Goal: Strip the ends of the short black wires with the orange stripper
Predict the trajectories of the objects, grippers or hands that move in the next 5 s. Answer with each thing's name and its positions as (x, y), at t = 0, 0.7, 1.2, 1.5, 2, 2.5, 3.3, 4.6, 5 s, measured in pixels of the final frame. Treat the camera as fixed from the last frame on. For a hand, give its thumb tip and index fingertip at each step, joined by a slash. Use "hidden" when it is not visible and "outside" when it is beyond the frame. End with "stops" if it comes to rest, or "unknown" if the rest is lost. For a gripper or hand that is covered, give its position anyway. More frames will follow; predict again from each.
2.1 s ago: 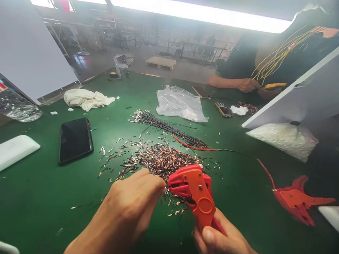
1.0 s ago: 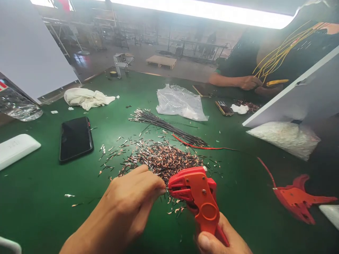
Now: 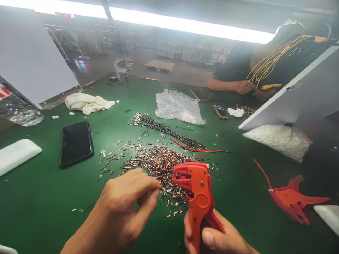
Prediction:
orange and red wire stripper: (200, 195) (205, 174) (203, 176) (203, 176) (203, 176) (201, 176) (200, 183) (195, 191) (204, 190)
small bunch of short black wires: (163, 187) (176, 193) (185, 197) (187, 203) hidden hidden (177, 187) (182, 185) (184, 187)
left hand: (152, 186)/(159, 196) (169, 193)/(173, 203) (171, 196)/(176, 209) (171, 208)/(181, 222) (172, 214)/(179, 233) (154, 194)/(177, 183) (166, 187)/(174, 189) (171, 189)/(186, 193) (167, 194)/(181, 201)
right hand: (204, 237)/(191, 237) (204, 184)/(215, 181) (200, 197)/(193, 198) (195, 203)/(191, 210) (210, 188)/(205, 193) (201, 190)/(212, 175) (206, 235)/(189, 206) outside/(184, 220) (219, 232)/(198, 229)

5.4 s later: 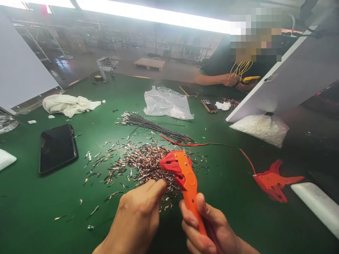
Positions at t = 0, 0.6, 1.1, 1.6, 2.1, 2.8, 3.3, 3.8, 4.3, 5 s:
orange and red wire stripper: (189, 181) (194, 179) (192, 185) (190, 188) (193, 189) (190, 186) (190, 185) (188, 191) stops
small bunch of short black wires: (169, 183) (154, 168) (154, 169) (156, 174) (155, 176) (155, 179) (150, 173) (153, 181) (151, 185) (152, 186)
left hand: (155, 190)/(168, 195) (142, 176)/(151, 173) (142, 176)/(150, 172) (141, 179)/(153, 175) (144, 178)/(154, 180) (146, 180)/(153, 185) (139, 176)/(146, 182) (141, 181)/(152, 185) (137, 185)/(144, 198) (144, 189)/(152, 194)
right hand: (197, 192)/(193, 225) (197, 213)/(180, 211) (199, 221)/(181, 221) (197, 224)/(183, 226) (196, 217)/(189, 219) (195, 220)/(185, 232) (193, 218)/(185, 229) (193, 229)/(186, 232) (192, 234)/(187, 236) (195, 237)/(190, 242)

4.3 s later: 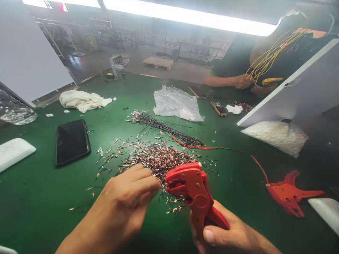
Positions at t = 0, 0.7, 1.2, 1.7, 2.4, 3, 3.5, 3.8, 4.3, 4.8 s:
orange and red wire stripper: (199, 197) (199, 197) (198, 199) (199, 192) (198, 198) (199, 200) (196, 201) (196, 203) (195, 204) (229, 168)
small bunch of short black wires: (163, 186) (166, 187) (162, 189) (163, 185) (162, 189) (160, 192) (156, 187) (156, 196) (155, 198) (168, 183)
left hand: (150, 185)/(157, 198) (157, 190)/(166, 196) (157, 189)/(163, 200) (155, 183)/(159, 194) (153, 186)/(156, 200) (151, 191)/(151, 207) (146, 186)/(146, 202) (145, 193)/(141, 209) (146, 197)/(144, 209) (160, 181)/(162, 191)
right hand: (206, 240)/(198, 241) (209, 244)/(202, 247) (202, 240)/(193, 234) (207, 234)/(192, 244) (207, 247)/(196, 252) (203, 241)/(195, 253) (204, 241)/(192, 241) (203, 245)/(189, 237) (200, 247)/outside (222, 196)/(204, 195)

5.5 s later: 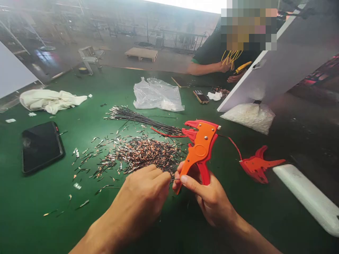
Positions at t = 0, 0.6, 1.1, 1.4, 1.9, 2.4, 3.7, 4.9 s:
orange and red wire stripper: (200, 150) (183, 168) (178, 176) (177, 179) (179, 176) (174, 176) hidden (174, 161)
small bunch of short black wires: (173, 179) (140, 156) (143, 162) (143, 163) (141, 167) (138, 162) (134, 164) (162, 183)
left hand: (164, 179)/(163, 195) (129, 162)/(136, 162) (133, 164)/(141, 166) (126, 165)/(140, 167) (127, 169)/(140, 169) (130, 166)/(135, 169) (125, 166)/(131, 173) (146, 188)/(155, 198)
right hand: (180, 175)/(179, 171) (176, 207)/(168, 201) (171, 218)/(170, 219) (172, 216)/(170, 217) (170, 204)/(181, 209) (170, 210)/(165, 215) unknown

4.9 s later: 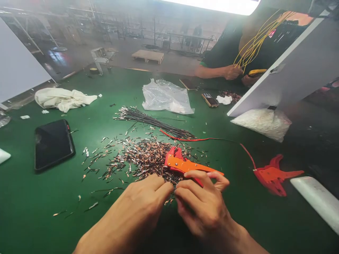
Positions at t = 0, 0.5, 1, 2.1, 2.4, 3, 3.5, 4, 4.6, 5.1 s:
orange and red wire stripper: (188, 167) (188, 167) (188, 167) (196, 154) (193, 155) (189, 173) (197, 170) (192, 169) (195, 161) (197, 169)
small bunch of short black wires: (174, 189) (178, 196) (177, 181) (156, 167) (173, 183) (165, 167) (174, 170) (172, 172) (157, 165) (159, 168)
left hand: (158, 194)/(168, 205) (159, 209)/(169, 227) (164, 190)/(173, 201) (150, 171)/(155, 173) (166, 187)/(171, 198) (153, 172)/(164, 169) (155, 178)/(170, 172) (158, 179)/(170, 176) (150, 171)/(155, 167) (150, 174)/(156, 174)
right hand: (180, 191)/(177, 197) (187, 201)/(182, 208) (185, 196)/(178, 187) (198, 178)/(190, 174) (191, 198)/(186, 174) (218, 239)/(178, 195) (214, 197)/(196, 209) (208, 183)/(198, 209) (202, 196)/(186, 188) (210, 220)/(183, 202)

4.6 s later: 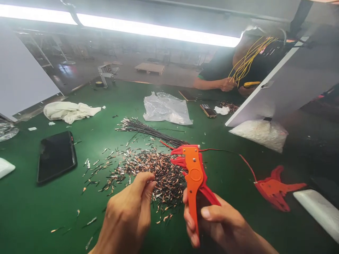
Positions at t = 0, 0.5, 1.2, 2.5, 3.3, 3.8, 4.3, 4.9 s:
orange and red wire stripper: (194, 175) (196, 183) (193, 185) (191, 199) (188, 203) (189, 201) (189, 199) (190, 197)
small bunch of short black wires: (157, 179) (159, 183) (154, 177) (155, 178) (152, 183) (153, 186) (152, 182) (152, 182)
left hand: (150, 185)/(155, 181) (150, 188)/(156, 188) (148, 184)/(152, 182) (144, 184)/(151, 182) (137, 183)/(146, 187) (138, 184)/(149, 190) (139, 183)/(148, 187) (140, 184)/(146, 190)
right hand: (201, 212)/(186, 203) (210, 239)/(183, 219) (201, 238)/(179, 218) outside/(175, 238) outside/(181, 234) (201, 234)/(182, 238) unknown

